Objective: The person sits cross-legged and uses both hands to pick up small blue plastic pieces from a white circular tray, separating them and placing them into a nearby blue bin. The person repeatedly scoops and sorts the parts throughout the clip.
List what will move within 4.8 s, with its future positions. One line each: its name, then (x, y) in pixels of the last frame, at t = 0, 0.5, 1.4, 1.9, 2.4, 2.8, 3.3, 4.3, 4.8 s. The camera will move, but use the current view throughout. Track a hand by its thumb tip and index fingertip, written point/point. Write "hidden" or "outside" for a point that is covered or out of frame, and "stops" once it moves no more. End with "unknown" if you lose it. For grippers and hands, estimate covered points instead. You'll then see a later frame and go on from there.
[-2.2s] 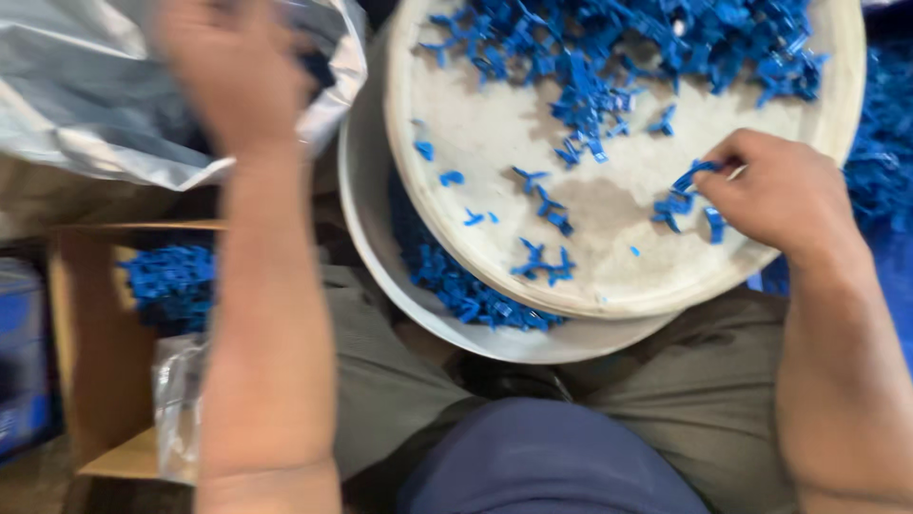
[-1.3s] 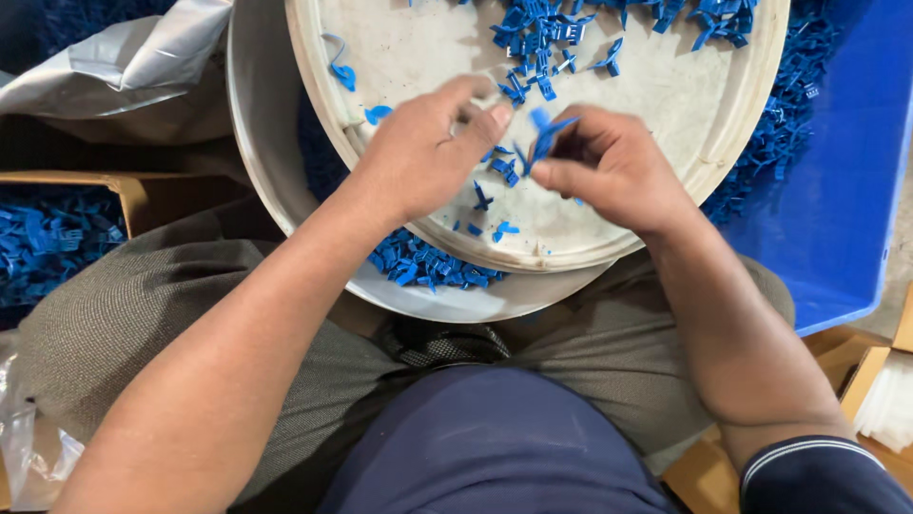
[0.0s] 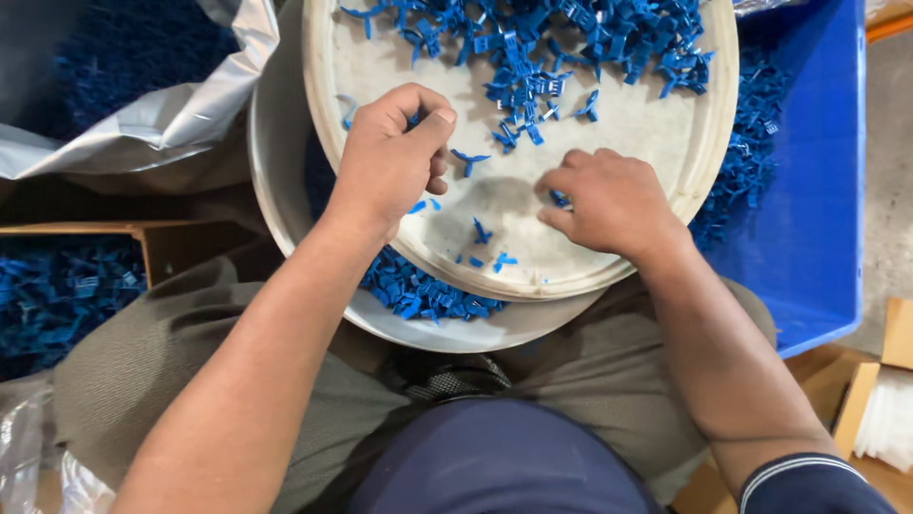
handful of blue plastic pieces: (417, 121) (429, 120) (447, 151) (456, 165) (454, 193) (430, 170) (469, 198) (473, 151) (455, 156)
left hand: (452, 114)/(452, 123) (469, 123)/(464, 131) (463, 130)/(461, 138) (473, 193)/(450, 195) (476, 168)/(470, 203) (452, 137)/(463, 129) (484, 218)/(475, 197) (502, 143)/(487, 171) (474, 110)/(471, 126)
right hand: (542, 211)/(539, 189) (532, 235)/(527, 201) (509, 161)/(527, 161) (500, 219)/(505, 207) (522, 199)/(523, 177) (530, 155)/(540, 130) (512, 211)/(514, 198) (528, 163)/(515, 153) (525, 181)/(518, 160)

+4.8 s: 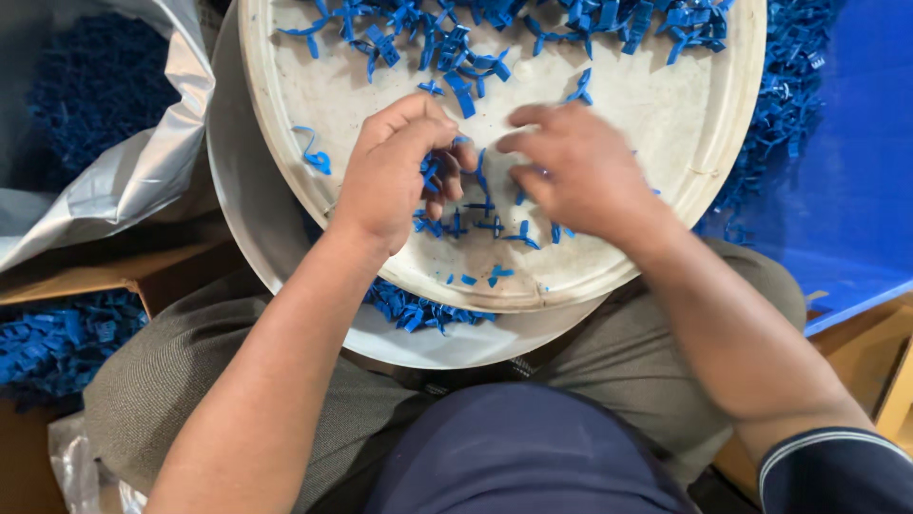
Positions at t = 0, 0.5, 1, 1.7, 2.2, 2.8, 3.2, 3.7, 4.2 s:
handful of blue plastic pieces: (432, 171) (462, 171) (356, 112) (363, 112) (368, 111) (440, 184) (338, 158) (159, 70) hidden
left hand: (445, 122)/(444, 139) (496, 175)/(481, 185) (345, 54)/(348, 56) (403, 95)/(407, 122) (408, 93)/(408, 108) (419, 107)/(474, 154) (306, 99)/(320, 112) (212, 72)/(142, 18) (476, 149)/(482, 151)
right hand: (516, 180)/(506, 159) (509, 183)/(500, 167) (483, 219)/(481, 186) (538, 156)/(534, 139) (465, 249)/(444, 240) (474, 201)/(466, 173) (569, 100)/(572, 73) (475, 155)/(468, 116) (501, 192)/(498, 153)

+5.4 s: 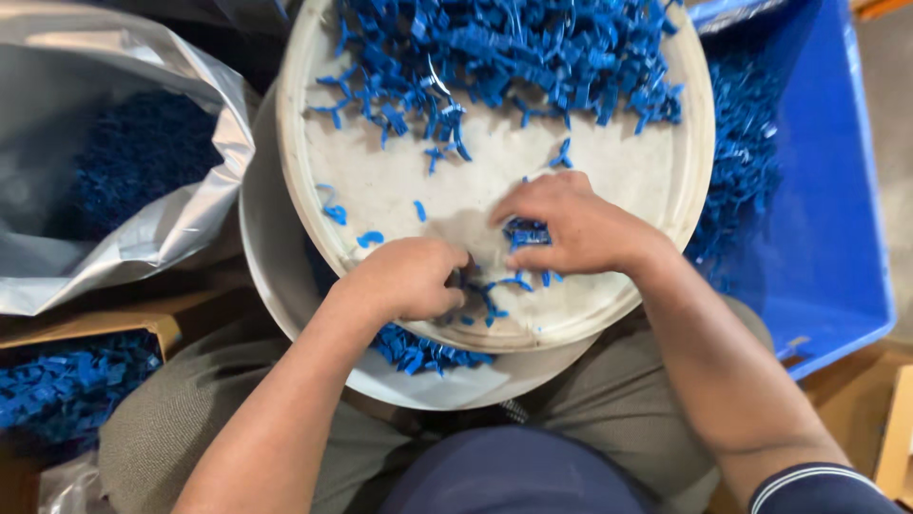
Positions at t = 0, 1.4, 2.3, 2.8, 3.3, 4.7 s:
handful of blue plastic pieces: (456, 277) (440, 244) (358, 256) hidden hidden (411, 236)
left hand: (455, 299)/(453, 279) (465, 258)/(450, 262) (366, 225)/(372, 222) (386, 220)/(386, 209) (370, 219)/(371, 208) (432, 228)/(437, 247)
right hand: (514, 258)/(497, 221) (521, 281)/(514, 252) (562, 248)/(581, 223) (404, 203)/(399, 149) (384, 178)/(382, 128) (481, 265)/(472, 226)

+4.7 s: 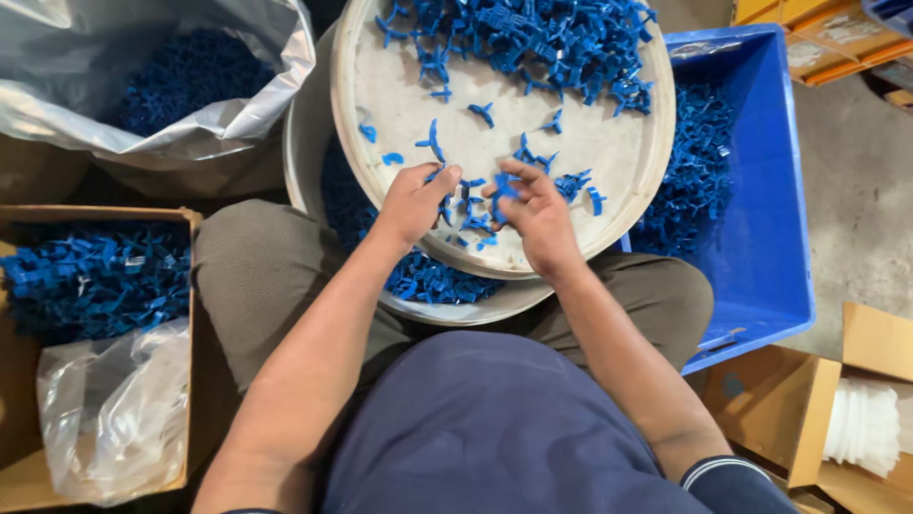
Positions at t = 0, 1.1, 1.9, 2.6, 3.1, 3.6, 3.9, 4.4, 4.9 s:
handful of blue plastic pieces: (435, 177) (466, 210) (458, 194) (441, 178) (426, 189) (403, 164) (456, 190) (408, 170) (387, 151)
left hand: (456, 170)/(456, 192) (487, 210)/(490, 218) (439, 156)/(459, 175) (460, 168)/(454, 191) (424, 156)/(428, 151) (430, 153)/(426, 154) (480, 193)/(457, 171) (402, 138)/(403, 146) (411, 137)/(404, 135)
right hand: (497, 206)/(494, 170) (507, 184)/(511, 180) (482, 218)/(487, 179) (519, 194)/(520, 188) (457, 114)/(457, 74) (458, 150)/(465, 144) (468, 145)/(471, 145) (457, 158)/(472, 149) (466, 188)/(467, 172)

